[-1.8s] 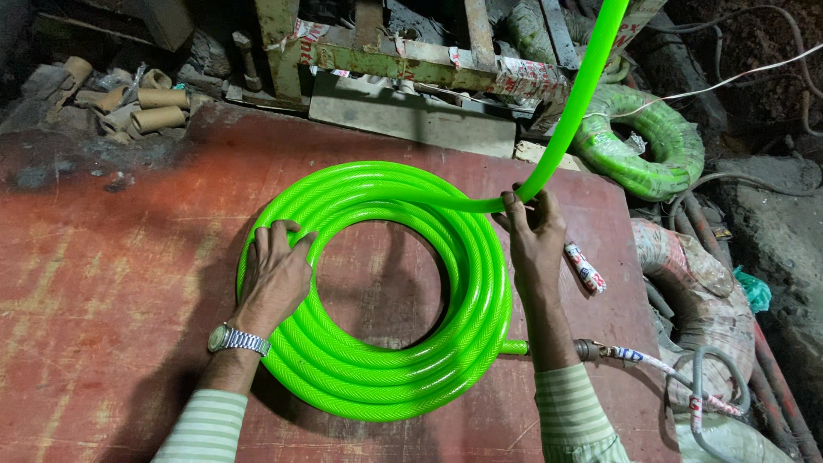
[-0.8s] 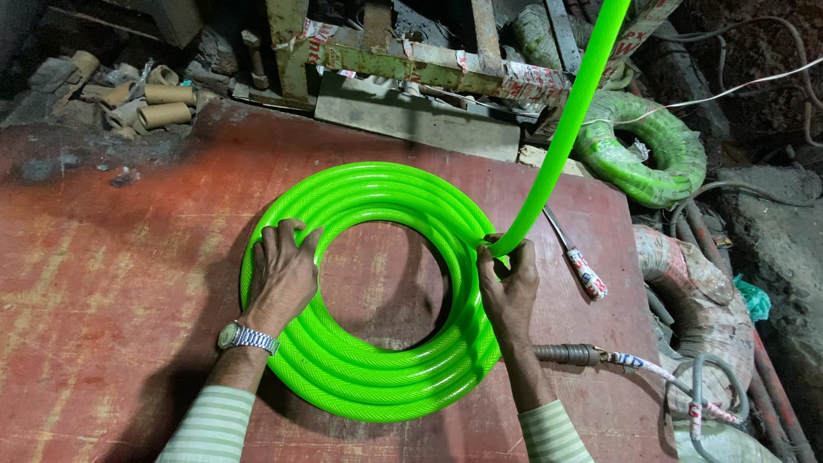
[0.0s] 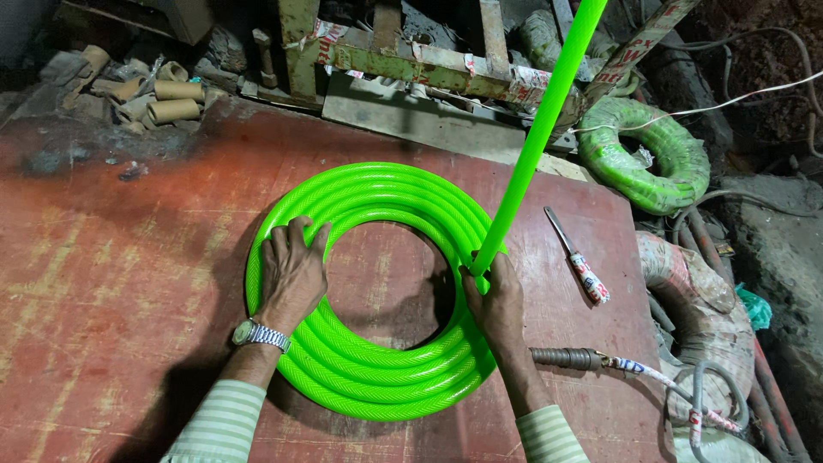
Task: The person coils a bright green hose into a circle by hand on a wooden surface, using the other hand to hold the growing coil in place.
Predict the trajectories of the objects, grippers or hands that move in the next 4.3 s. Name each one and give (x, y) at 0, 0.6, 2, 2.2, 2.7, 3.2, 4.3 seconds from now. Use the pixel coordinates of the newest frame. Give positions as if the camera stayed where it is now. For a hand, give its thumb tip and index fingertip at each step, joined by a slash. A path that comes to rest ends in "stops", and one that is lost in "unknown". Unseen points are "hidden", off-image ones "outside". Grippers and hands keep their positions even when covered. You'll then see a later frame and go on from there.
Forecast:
left hand: (318, 264)/(327, 230) (371, 256)/(381, 227) (394, 259)/(391, 257) (387, 260)/(386, 261) (349, 219)/(349, 192) (357, 237)/(352, 236) (335, 241)/(337, 227)
right hand: (464, 270)/(478, 254) (457, 281)/(464, 263) (406, 297)/(413, 257) (408, 306)/(402, 259) (405, 322)/(385, 276) (411, 341)/(398, 299) (393, 368)/(367, 314)

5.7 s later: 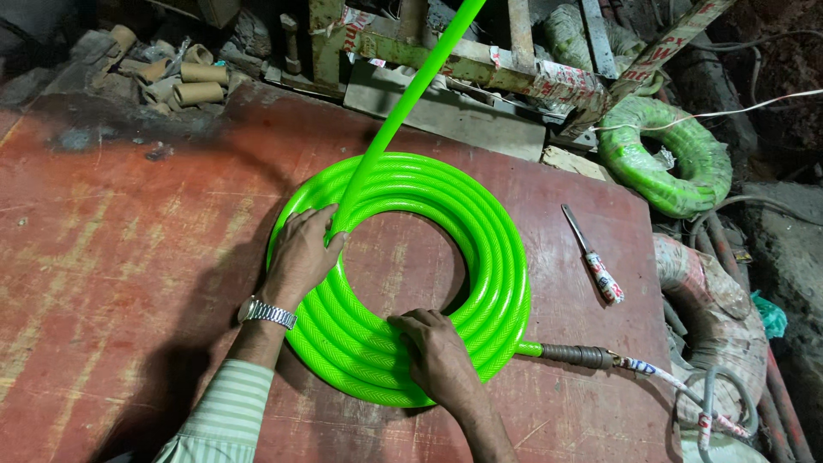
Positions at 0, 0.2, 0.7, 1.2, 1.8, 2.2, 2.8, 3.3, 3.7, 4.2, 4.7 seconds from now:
left hand: (342, 236)/(335, 206) (343, 240)/(335, 209) (344, 243)/(348, 214) (340, 244)/(347, 215) (346, 245)/(364, 220) (341, 248)/(358, 231) (341, 249)/(354, 231) (341, 247)/(353, 230) (341, 247)/(355, 229) (339, 255)/(357, 220) (339, 256)/(359, 222)
right hand: (411, 348)/(387, 320) (394, 338)/(387, 321) (396, 176)/(402, 176) (608, 27)/(610, 32) (634, 125)/(633, 131) (608, 169)/(621, 167) (581, 208)/(597, 205) (557, 239)/(572, 234) (544, 253)/(560, 247) (536, 273)/(544, 277) (521, 292)/(531, 285)

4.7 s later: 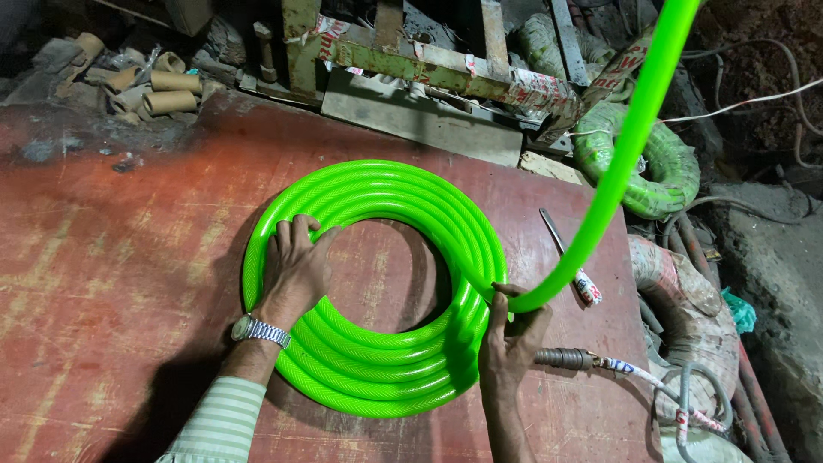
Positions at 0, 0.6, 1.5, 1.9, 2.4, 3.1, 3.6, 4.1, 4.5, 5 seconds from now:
left hand: (320, 265)/(339, 231) (324, 265)/(338, 229) (404, 254)/(408, 214) (425, 265)/(427, 243) (361, 245)/(369, 222) (349, 218)/(345, 195) (313, 203)/(304, 181) (303, 212)/(300, 191) (310, 229)/(303, 200) (318, 236)/(308, 206)
right hand: (501, 296)/(511, 289) (476, 308)/(489, 301) (462, 329)/(457, 306) (460, 340)/(446, 300) (475, 295)/(485, 281) (459, 294)/(476, 277) (459, 294)/(474, 280) (459, 292)/(474, 281) (458, 293)/(475, 282) (452, 250)/(469, 237)

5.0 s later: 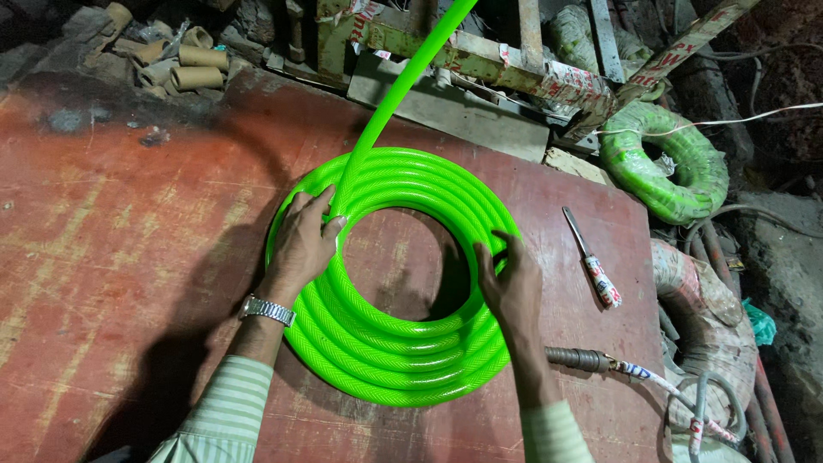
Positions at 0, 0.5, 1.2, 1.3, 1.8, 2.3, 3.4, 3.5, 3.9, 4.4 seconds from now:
left hand: (340, 221)/(331, 190) (342, 223)/(339, 194) (343, 222)/(344, 195) (342, 223)/(349, 195) (339, 223)/(356, 206) (339, 224)/(355, 208) (339, 221)/(356, 207) (340, 220)/(355, 206) (338, 222)/(350, 205) (362, 226)/(367, 212)
right hand: (475, 243)/(492, 231) outside (586, 133)/(615, 123) (592, 145)/(619, 134) (559, 181)/(588, 170) (537, 208)/(563, 201) (502, 250)/(523, 236) (501, 255)/(521, 242) (500, 271)/(519, 259) (498, 281)/(510, 266)

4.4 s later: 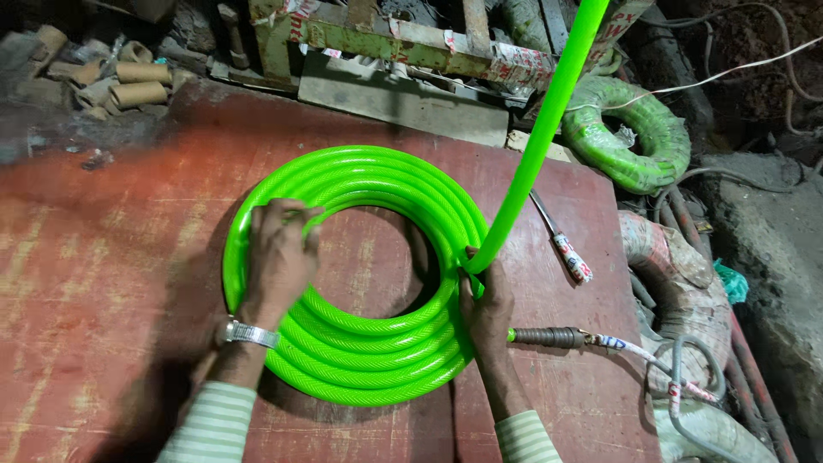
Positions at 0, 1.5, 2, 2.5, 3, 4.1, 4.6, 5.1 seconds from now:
bright green hose: (364, 176) (398, 182) (397, 182) (389, 180) (388, 177) (385, 180) stops
left hand: (318, 230)/(322, 215) (393, 233)/(395, 210) (345, 252)/(353, 225) (314, 240)/(347, 266) (311, 238)/(350, 277) (268, 221)/(262, 201) (244, 207)/(248, 216) (268, 215)/(258, 212)
right hand: (463, 270)/(472, 254) (470, 289)/(458, 263) (472, 269)/(462, 262) (447, 274)/(462, 261) (453, 279)/(463, 262) (453, 282)/(469, 260) (447, 288)/(469, 263) (466, 285)/(484, 258)

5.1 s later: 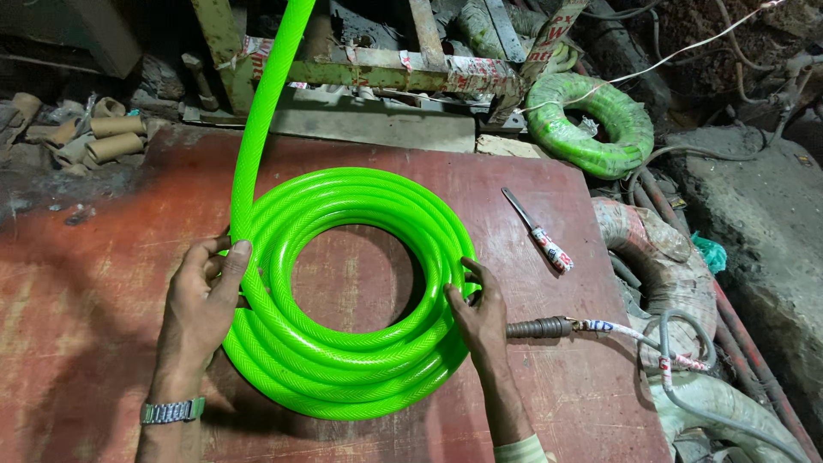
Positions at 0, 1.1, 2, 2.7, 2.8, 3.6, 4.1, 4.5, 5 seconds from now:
bright green hose: (352, 197) (355, 196) (350, 198) (345, 199) (344, 199) (332, 199) (330, 198) (330, 199) (337, 196)
left hand: (245, 244)/(237, 242) (255, 262)/(234, 241) (268, 281)/(250, 248) (268, 277)/(257, 237) (268, 277)/(258, 237) (268, 277)/(265, 242) (268, 278)/(249, 243) (264, 278)/(260, 238) (269, 274)/(268, 245)
right hand: (449, 287)/(463, 258) (437, 293)/(455, 271) (426, 312)/(454, 284) (382, 354)/(388, 353) (381, 355)/(385, 352) (559, 117)/(532, 108) (602, 127)/(593, 116) (522, 186)/(554, 157) (492, 212)/(508, 190)

